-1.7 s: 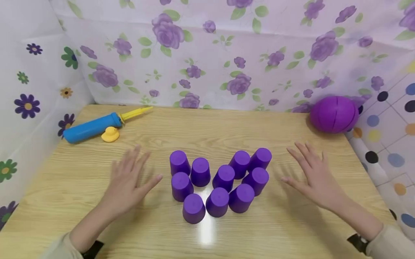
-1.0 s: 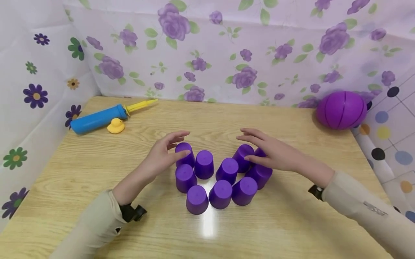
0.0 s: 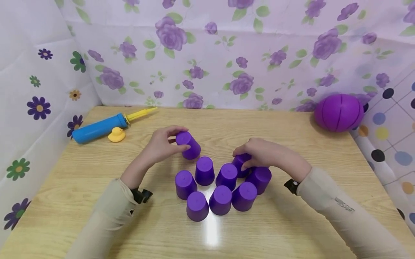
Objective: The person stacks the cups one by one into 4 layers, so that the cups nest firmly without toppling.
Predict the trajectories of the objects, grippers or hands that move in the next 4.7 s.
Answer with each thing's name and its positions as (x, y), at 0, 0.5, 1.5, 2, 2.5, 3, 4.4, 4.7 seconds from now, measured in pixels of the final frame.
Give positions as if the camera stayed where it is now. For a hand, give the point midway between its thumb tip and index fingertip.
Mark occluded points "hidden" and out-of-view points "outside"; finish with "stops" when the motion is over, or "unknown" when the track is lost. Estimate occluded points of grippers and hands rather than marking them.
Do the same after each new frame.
purple plastic cup: (188, 145) (191, 128) (190, 123) stops
purple plastic cup: (241, 165) (242, 164) (243, 164) (241, 165) (236, 152) (220, 133) (202, 124) (209, 129)
left hand: (187, 139) (190, 120) (187, 111) (194, 141) (190, 175) (186, 179) stops
right hand: (235, 163) (234, 162) (234, 159) (233, 157) (234, 147) (218, 127) (204, 120) (223, 124)

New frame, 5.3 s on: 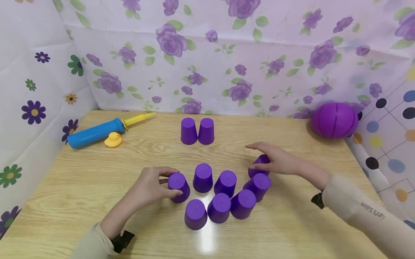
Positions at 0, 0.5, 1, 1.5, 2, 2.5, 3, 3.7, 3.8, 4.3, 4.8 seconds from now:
purple plastic cup: (178, 187) (174, 156) (214, 136) (234, 129) (230, 129) (224, 131) stops
purple plastic cup: (259, 165) (262, 165) (261, 166) (262, 166) (262, 166) (262, 166) (262, 166) (262, 166) (262, 165) (262, 158) (255, 136)
left hand: (179, 182) (174, 151) (213, 131) (233, 124) (231, 125) (225, 126) (227, 123) (213, 166) (212, 173) (207, 175) (205, 176)
right hand: (245, 155) (256, 161) (256, 164) (256, 163) (256, 163) (256, 163) (256, 163) (256, 163) (255, 162) (259, 154) (250, 132)

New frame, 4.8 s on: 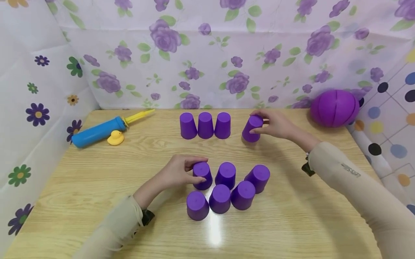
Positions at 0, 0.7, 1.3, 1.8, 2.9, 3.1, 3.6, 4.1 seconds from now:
purple plastic cup: (252, 129) (241, 126) (240, 126) stops
purple plastic cup: (202, 176) (202, 175) (202, 176) (202, 176) (197, 160) (189, 145) (184, 113) (190, 107)
left hand: (204, 169) (204, 170) (204, 171) (204, 172) (199, 155) (191, 143) (181, 107) (185, 100)
right hand: (247, 125) (236, 121) (235, 120) (242, 138) (253, 175) stops

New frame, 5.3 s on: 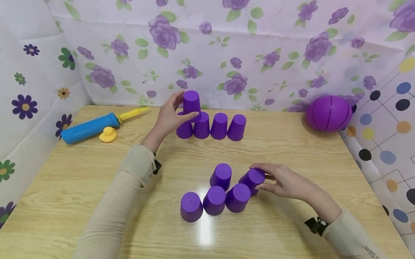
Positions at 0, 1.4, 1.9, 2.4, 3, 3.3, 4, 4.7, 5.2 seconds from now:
purple plastic cup: (253, 181) (258, 170) (245, 138) (224, 119) (212, 105) (208, 105) (216, 102) stops
purple plastic cup: (191, 206) (191, 207) (191, 207) (191, 206) (191, 207) (191, 207) (190, 207) (191, 206) (189, 178)
left hand: (189, 103) (197, 197) (195, 199) (194, 201) (195, 203) (194, 203) (193, 204) (194, 203) (191, 173)
right hand: (250, 176) (255, 164) (246, 134) (225, 114) (212, 99) (209, 99) (215, 102) (222, 141) (221, 170)

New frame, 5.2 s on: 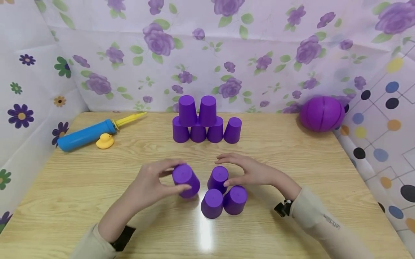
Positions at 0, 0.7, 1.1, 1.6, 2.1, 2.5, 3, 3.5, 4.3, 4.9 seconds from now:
purple plastic cup: (186, 181) (223, 128) (229, 106) (234, 106) (230, 110) (229, 111) stops
purple plastic cup: (218, 178) (216, 178) (215, 178) (216, 178) (216, 178) (216, 178) (220, 179) (224, 174) (245, 112) (223, 86)
left hand: (188, 176) (224, 124) (233, 101) (238, 101) (232, 103) (231, 104) (222, 112) (204, 163) (218, 197) (216, 198)
right hand: (217, 173) (210, 174) (210, 174) (210, 175) (211, 175) (211, 175) (215, 177) (218, 171) (228, 104) (211, 77)

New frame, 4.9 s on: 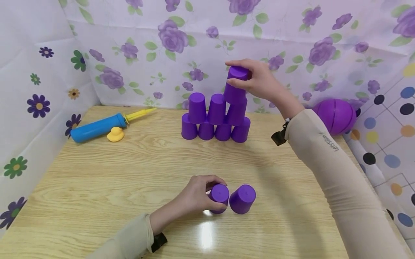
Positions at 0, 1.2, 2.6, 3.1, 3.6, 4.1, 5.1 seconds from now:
purple plastic cup: (219, 198) (219, 198) (211, 168) (189, 112) (199, 85) (205, 81) (208, 84)
left hand: (224, 195) (223, 196) (214, 167) (189, 105) (196, 77) (203, 72) (208, 76)
right hand: (224, 75) (229, 70) (238, 187) (235, 188) (239, 193) stops

